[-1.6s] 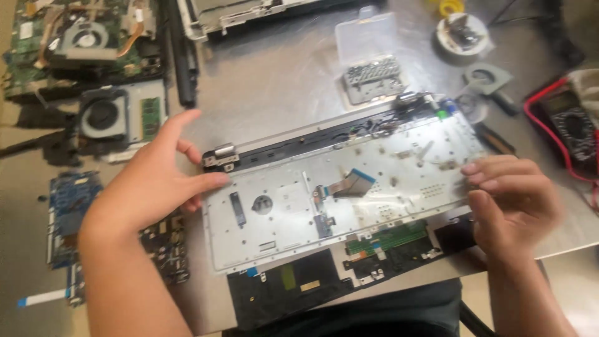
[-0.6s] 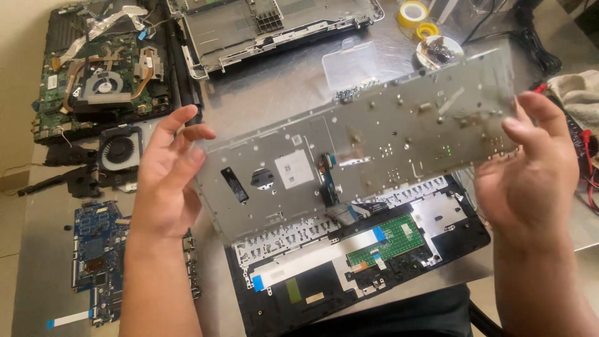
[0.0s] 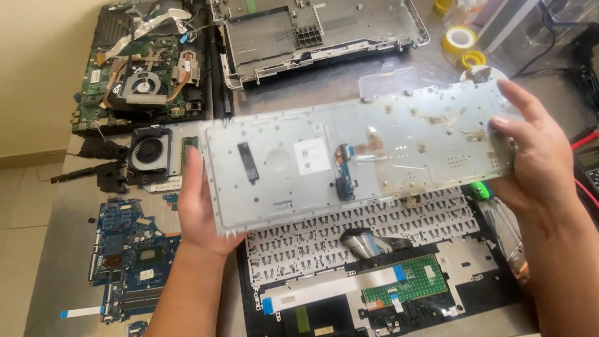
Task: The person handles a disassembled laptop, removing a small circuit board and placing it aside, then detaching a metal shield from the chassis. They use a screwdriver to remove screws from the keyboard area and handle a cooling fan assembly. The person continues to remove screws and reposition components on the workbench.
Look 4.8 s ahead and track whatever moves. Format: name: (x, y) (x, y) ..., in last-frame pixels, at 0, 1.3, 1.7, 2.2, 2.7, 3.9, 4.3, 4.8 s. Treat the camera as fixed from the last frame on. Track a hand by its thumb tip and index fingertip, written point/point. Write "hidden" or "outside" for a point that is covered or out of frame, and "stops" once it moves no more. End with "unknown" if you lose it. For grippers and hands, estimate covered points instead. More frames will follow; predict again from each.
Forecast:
perforated metal keyboard shield plate: (358, 157) (362, 173) (338, 177) (304, 129) (298, 135) (331, 157) (335, 151) (333, 149)
left hand: (193, 151)/(249, 133) (239, 165)/(262, 133) (265, 167)/(256, 130) (274, 171)/(265, 164) (270, 175)/(276, 173) (318, 208)/(322, 208) (308, 203)/(309, 184) (307, 198)/(311, 183)
right hand: (496, 122)/(499, 84) (451, 284)/(438, 260) (420, 268)/(403, 260) (441, 168)/(441, 135) (440, 161)/(449, 124) (447, 155)/(464, 133) (448, 166)/(462, 137) (448, 167)/(449, 127)

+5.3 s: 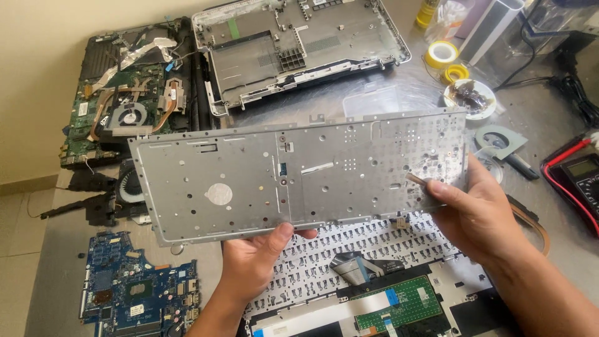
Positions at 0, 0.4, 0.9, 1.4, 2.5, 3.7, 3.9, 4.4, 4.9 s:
perforated metal keyboard shield plate: (304, 175) (324, 175) (324, 172) (323, 171) (327, 193) (316, 227) (316, 229) (338, 150) (341, 169)
left hand: (289, 227)/(293, 218) (296, 234)/(312, 233) (291, 231)/(309, 233) (293, 231)/(308, 244) (285, 235)/(302, 235) (192, 217)/(237, 177) (196, 219)/(238, 183) (276, 215)/(273, 204) (268, 215)/(275, 198)
right hand: (430, 188)/(430, 141) (447, 176)/(444, 139) (443, 176)/(441, 135) (442, 175)/(444, 156) (441, 196)/(443, 157) (423, 241)/(426, 201) (432, 237)/(437, 179) (459, 175)/(476, 150) (460, 166)/(463, 151)

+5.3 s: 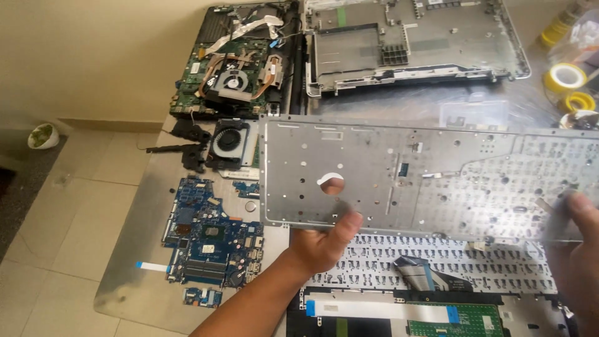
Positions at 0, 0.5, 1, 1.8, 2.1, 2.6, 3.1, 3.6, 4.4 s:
perforated metal keyboard shield plate: (432, 178) (425, 172) (407, 173) (438, 149) (432, 122) outside (424, 27) (411, 50) (357, 81)
left hand: (355, 217)/(350, 221) (349, 202)/(338, 179) (330, 181)/(324, 159) (323, 168)/(325, 186) (319, 169)/(324, 149) (295, 168)/(290, 153) (280, 163)/(272, 149) (279, 158)/(271, 148) (384, 241)/(389, 220)
right hand: (555, 208)/(559, 198) (544, 212)/(558, 193) (558, 217)/(529, 184) outside/(596, 182) (479, 185)/(481, 167) outside (398, 59)/(375, 43) (384, 73)/(374, 72) (489, 298)/(477, 280)

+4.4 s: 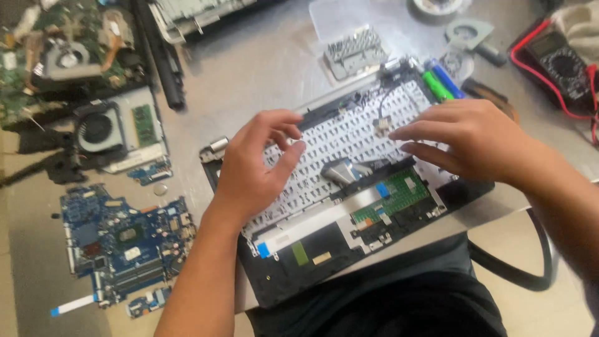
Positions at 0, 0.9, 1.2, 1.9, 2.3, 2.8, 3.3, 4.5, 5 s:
small circuit board with thin ribbon cable: (412, 101) (412, 101) (412, 101) (412, 101) (412, 101) (412, 101) (412, 101) (417, 95) (418, 89)
left hand: (297, 145)/(293, 124) (332, 196)/(336, 147) (332, 196)/(336, 147) (314, 208)/(313, 124) (311, 212)/(304, 120) (312, 211)/(306, 114) (310, 208)/(314, 120) (316, 211)/(313, 119) (315, 209)/(315, 120)
right hand: (401, 155)/(388, 145) (468, 143)/(464, 136) (458, 113)/(455, 104) (411, 83)/(402, 62) (444, 51)/(428, 42) (450, 43)/(430, 26) (450, 34)/(429, 25) (427, 90)/(419, 84) (432, 105)/(430, 86)

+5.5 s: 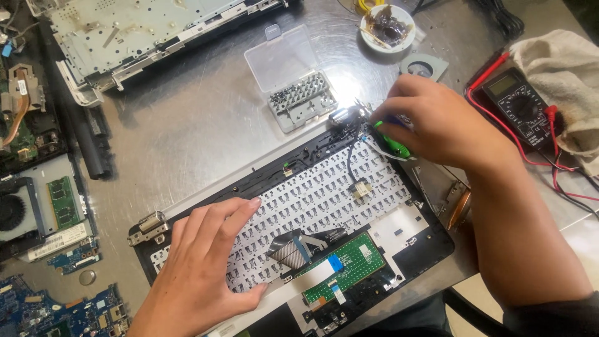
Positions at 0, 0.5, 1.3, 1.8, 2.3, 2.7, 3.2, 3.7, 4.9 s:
small circuit board with thin ribbon cable: (380, 150) (380, 150) (352, 111) (369, 121) (190, 199) (42, 206) (52, 192) (54, 197) (54, 197)
left hand: (266, 289)/(255, 201) (267, 289)/(258, 202) (264, 288)/(259, 206) (268, 291)/(264, 209) (278, 288)/(265, 209) (277, 286)/(271, 208) (276, 288)/(272, 216) (272, 290)/(277, 214) (225, 209)/(230, 189)
right hand: (381, 131)/(374, 121) (377, 139)/(364, 126) (376, 137)/(373, 136) (373, 124)/(371, 114) (218, 185)/(198, 178) (51, 186)/(50, 186) (51, 179)/(44, 177) (93, 157)/(74, 157) (370, 132)/(347, 121)

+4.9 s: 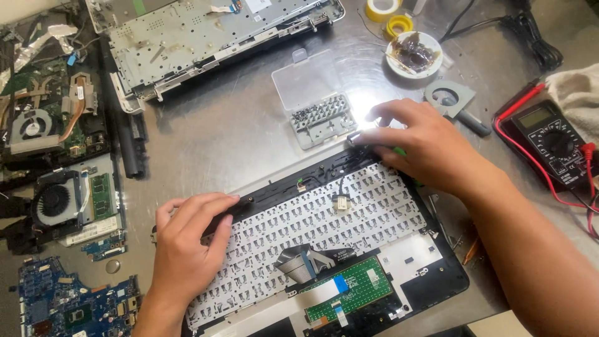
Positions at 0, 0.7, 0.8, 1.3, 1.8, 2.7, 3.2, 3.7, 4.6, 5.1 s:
black display cable with metal connector: (341, 191) (353, 176) (379, 144) (421, 150) (414, 164) (343, 187) (403, 104) (348, 191) (348, 198) (349, 206)
left hand: (229, 219)/(236, 200) (237, 227)/(238, 205) (238, 227)/(238, 205) (237, 226)/(236, 207) (239, 226)/(239, 206) (246, 232)/(248, 213) (243, 233)/(244, 211) (242, 232)/(242, 210) (247, 234)/(247, 212) (248, 235)/(249, 214)
right hand: (379, 155)/(356, 144) (371, 155)/(366, 145) (380, 148)/(379, 139) (387, 146)/(395, 144) (382, 156)/(388, 150) (369, 160)/(365, 155) (383, 139)/(385, 136) (390, 151)/(379, 139) (344, 180)/(339, 164) (326, 173)/(329, 168)

